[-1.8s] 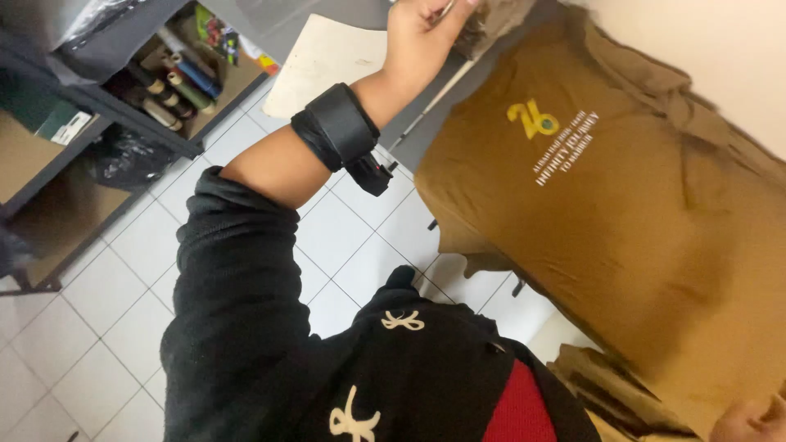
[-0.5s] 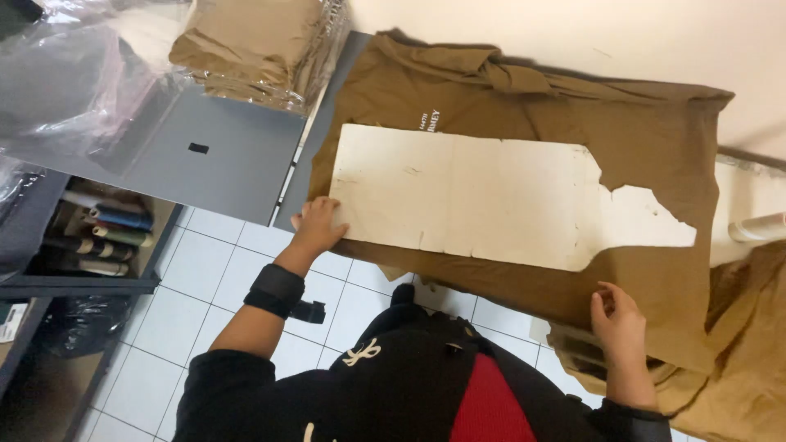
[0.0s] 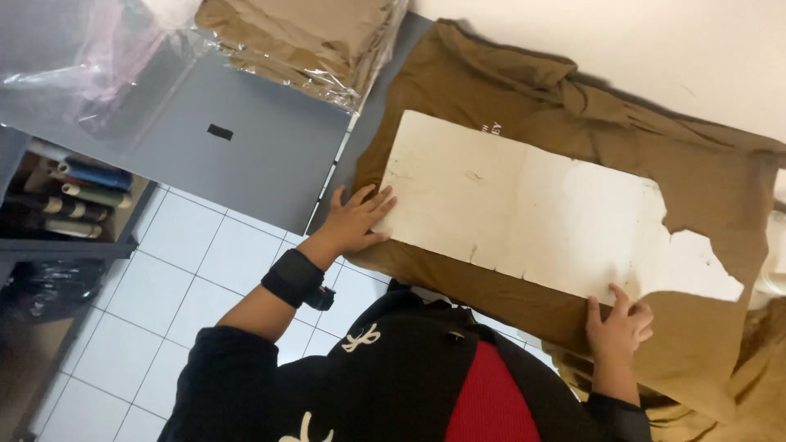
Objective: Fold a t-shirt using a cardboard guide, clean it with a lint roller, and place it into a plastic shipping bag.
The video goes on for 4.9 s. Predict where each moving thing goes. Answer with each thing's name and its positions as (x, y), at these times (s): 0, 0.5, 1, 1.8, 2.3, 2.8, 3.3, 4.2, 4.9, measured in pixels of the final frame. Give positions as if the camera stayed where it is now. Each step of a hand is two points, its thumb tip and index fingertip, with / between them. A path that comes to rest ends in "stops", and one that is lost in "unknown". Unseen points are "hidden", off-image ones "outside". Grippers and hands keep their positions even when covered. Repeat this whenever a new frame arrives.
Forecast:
brown long-sleeved t-shirt: (559, 211) (559, 211) (559, 211) (556, 191) (541, 212) (548, 209) (554, 192) (559, 198) (536, 190)
white cardboard folding guide: (547, 211) (550, 215) (531, 215) (527, 214) (516, 214) (528, 201) (538, 187) (563, 192) (534, 196)
left hand: (386, 237)/(392, 197) (378, 214)/(383, 181) (376, 202)/(376, 175) (371, 204)/(371, 177) (378, 211)/(371, 182) (373, 206)/(368, 190) (374, 202)/(373, 177) (376, 198)/(378, 174) (366, 203)/(363, 175)
right hand: (591, 301)/(612, 287) (592, 309)/(612, 293) (617, 298)/(620, 296) (650, 138)/(665, 112) (565, 303)/(571, 265) (571, 292)/(581, 267) (576, 289)/(591, 264) (584, 287)/(598, 266) (572, 284)/(589, 256)

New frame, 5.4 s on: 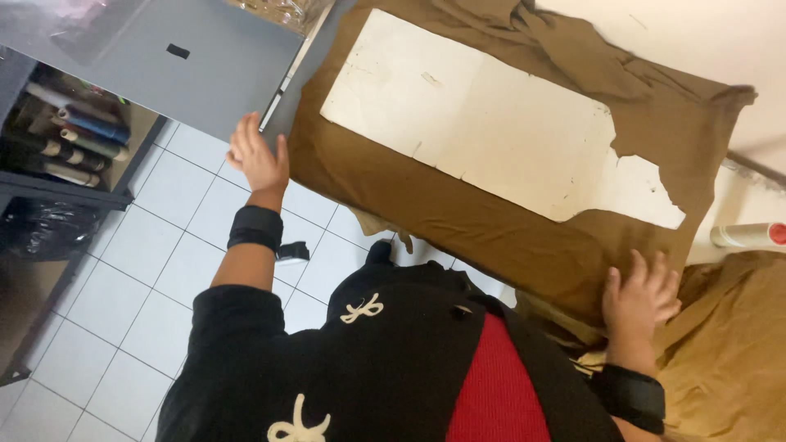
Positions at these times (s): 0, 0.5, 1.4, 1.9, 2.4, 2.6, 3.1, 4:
brown long-sleeved t-shirt: (510, 141) (498, 140) (519, 161) (505, 145) (549, 109) (549, 109) (547, 105) (508, 134)
white cardboard folding guide: (489, 125) (489, 125) (489, 125) (489, 125) (489, 125) (489, 125) (557, 57) (500, 110)
left hand: (287, 141)/(263, 116) (301, 167)/(289, 156) (328, 235)/(332, 221) (264, 111)/(279, 85) outside (386, 85)/(390, 77) (381, 123)/(382, 122) (314, 138)/(308, 109)
right hand: (609, 270)/(634, 252) (627, 310)/(640, 316) (668, 326)/(686, 329) (724, 292)/(725, 281) (712, 215)/(749, 208) (634, 225)/(651, 201) (555, 226)/(561, 200) (567, 188)/(570, 163)

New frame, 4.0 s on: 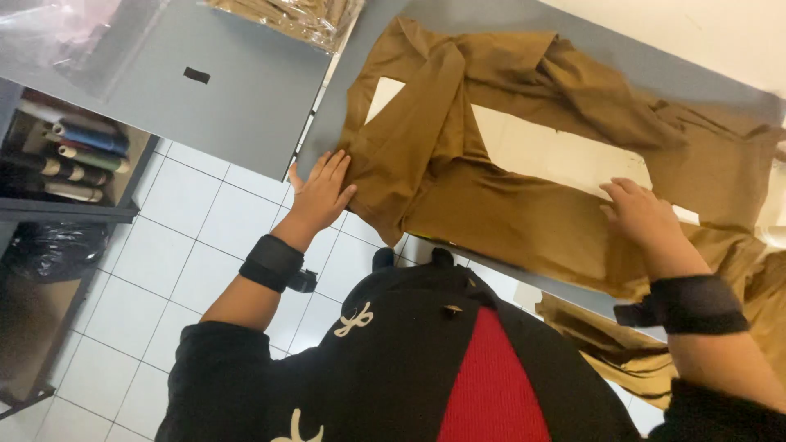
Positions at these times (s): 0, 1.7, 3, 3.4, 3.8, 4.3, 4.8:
brown long-sleeved t-shirt: (547, 172) (555, 161) (559, 177) (569, 179) (563, 191) (543, 192) (543, 192)
white cardboard folding guide: (540, 152) (528, 142) stops
left hand: (354, 187)/(345, 158) (362, 178)/(358, 142) (362, 175)/(357, 141) (365, 184)/(364, 145) (381, 184)/(392, 158) (381, 184)/(390, 154) (365, 182)/(378, 153)
right hand: (602, 215)/(602, 189) (538, 145)/(536, 116) unknown

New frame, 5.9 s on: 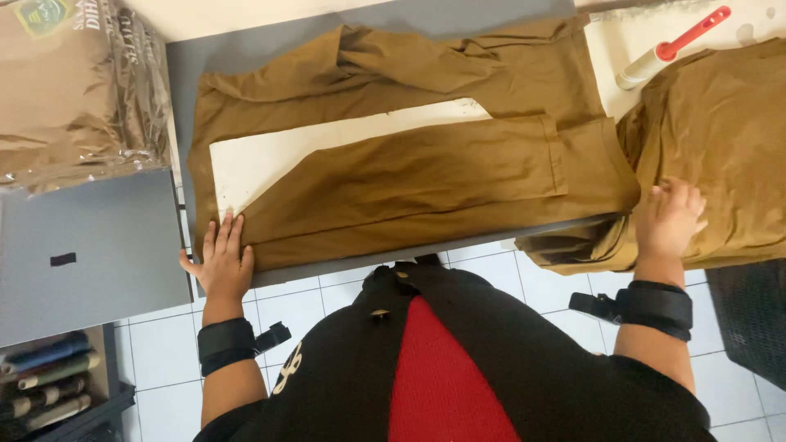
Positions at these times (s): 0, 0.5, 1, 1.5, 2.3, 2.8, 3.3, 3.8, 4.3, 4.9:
brown long-sleeved t-shirt: (411, 153) (411, 153) (411, 153) (425, 136) (409, 132) (402, 134) (405, 115) (393, 111) (385, 108) (382, 116)
left hand: (245, 248)/(240, 217) (245, 250)/(239, 219) (195, 207)/(195, 191) (399, 79)/(403, 70) outside outside/(49, 376) (348, 259)/(369, 239) (288, 142)/(306, 123) (246, 181)/(247, 184) (243, 186)/(254, 181)
right hand: (658, 194)/(666, 188) (572, 194)/(584, 161) (592, 130)/(601, 98) (493, 73)/(492, 59) (535, 28)/(533, 26) (605, 88)/(599, 88) (453, 211)/(432, 146) (427, 301)/(396, 277) (501, 229)/(460, 219) (482, 237)/(494, 232)

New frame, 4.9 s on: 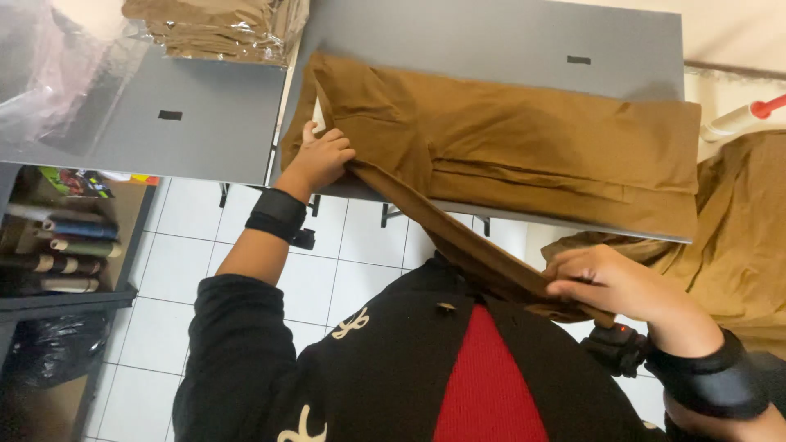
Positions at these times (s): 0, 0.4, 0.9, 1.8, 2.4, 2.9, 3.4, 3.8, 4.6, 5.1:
left hand: (338, 161)/(348, 160) (340, 183)/(334, 176) (339, 177)/(334, 174) (323, 156)/(322, 154) (348, 114)/(341, 84) (323, 129)/(313, 108) (313, 107)/(310, 116) (339, 105)/(337, 83) (383, 172)/(356, 130) (383, 173)/(359, 132)
right hand: (557, 292)/(569, 292) (560, 243)/(581, 243) (545, 246)/(552, 240) (605, 251)/(598, 243) (590, 178)/(625, 152) (582, 187)/(581, 176) (640, 169)/(631, 154) (609, 194)/(625, 165) (641, 193)/(662, 175) (726, 134)/(746, 143)

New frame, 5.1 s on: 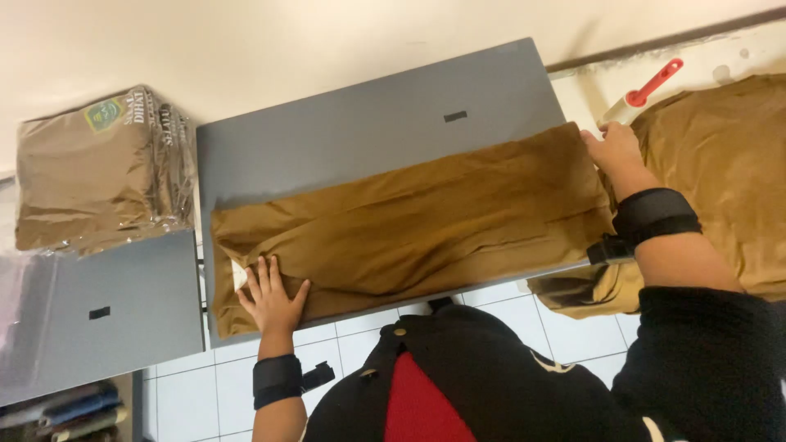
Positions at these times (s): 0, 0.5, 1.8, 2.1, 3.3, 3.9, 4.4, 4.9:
lint roller with red handle: (634, 101) (648, 101) (554, 221) (579, 194) (451, 200) (503, 209) (514, 216) (462, 225)
left hand: (308, 282)/(272, 256) (315, 286)/(276, 258) (300, 300)/(259, 275) (289, 292)/(268, 264) (285, 285)/(264, 258) stops
right hand: (582, 130)/(603, 129) (609, 115)/(609, 98) (544, 249)/(561, 243) (567, 225)/(583, 220) (439, 236)/(439, 219) (474, 249)/(489, 230) (492, 254)/(507, 236) (462, 260)/(468, 238)

